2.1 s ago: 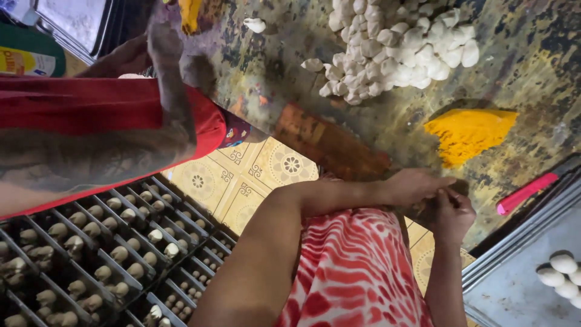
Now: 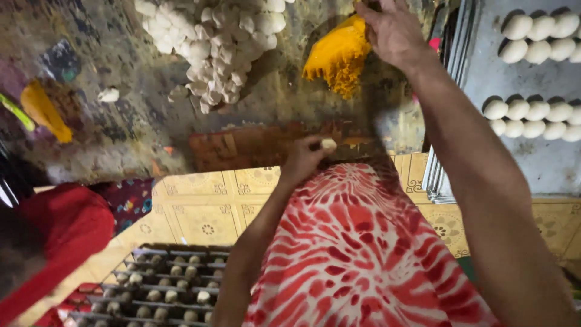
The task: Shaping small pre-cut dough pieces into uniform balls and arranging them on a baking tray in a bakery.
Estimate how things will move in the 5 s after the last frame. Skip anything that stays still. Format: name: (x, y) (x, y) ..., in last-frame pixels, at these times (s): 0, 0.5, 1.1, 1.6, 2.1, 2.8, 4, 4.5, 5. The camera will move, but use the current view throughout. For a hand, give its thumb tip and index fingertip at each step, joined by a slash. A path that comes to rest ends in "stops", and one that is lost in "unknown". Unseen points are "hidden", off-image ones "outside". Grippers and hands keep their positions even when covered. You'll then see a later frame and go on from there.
small white dough piece: (329, 144) (335, 117) (341, 109) (347, 116) (364, 124) (364, 113) hidden hidden hidden
small white dough piece: hidden hidden hidden hidden hidden hidden hidden (301, 79) (326, 135)
left hand: (332, 148)/(331, 140) (337, 116)/(335, 113) (346, 115)/(344, 105) (348, 116)/(346, 107) (359, 125)/(361, 118) (362, 118)/(365, 97) (293, 9)/(289, 11) (298, 87)/(299, 76) (328, 143)/(326, 133)
right hand: (376, 17)/outside (360, 89)/(356, 82) (340, 109)/(341, 98) (357, 125)/(355, 112) (370, 123)/(368, 120) (368, 115)/(367, 110) (521, 117)/(512, 111) (368, 61)/(366, 39) (360, 49)/(360, 41)

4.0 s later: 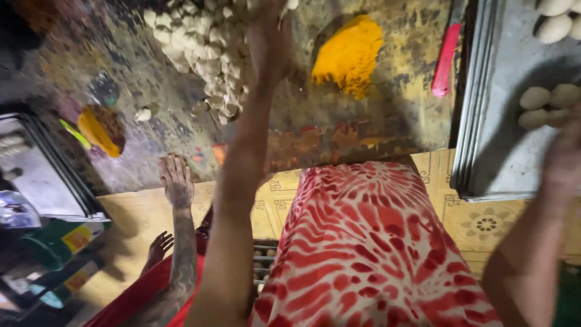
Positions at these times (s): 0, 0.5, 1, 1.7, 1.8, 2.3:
small white dough piece: hidden (304, 87) (339, 136) (323, 119) (339, 125) (350, 124)
left hand: (292, 17)/(288, 20) (302, 94)/(301, 84) (340, 145)/(339, 134) (326, 124)/(329, 125) (331, 133)/(334, 130) (349, 128)/(356, 116)
right hand: (559, 105)/(548, 98) (371, 61)/(365, 40) (366, 47)/(365, 38) (353, 127)/(354, 112) stops

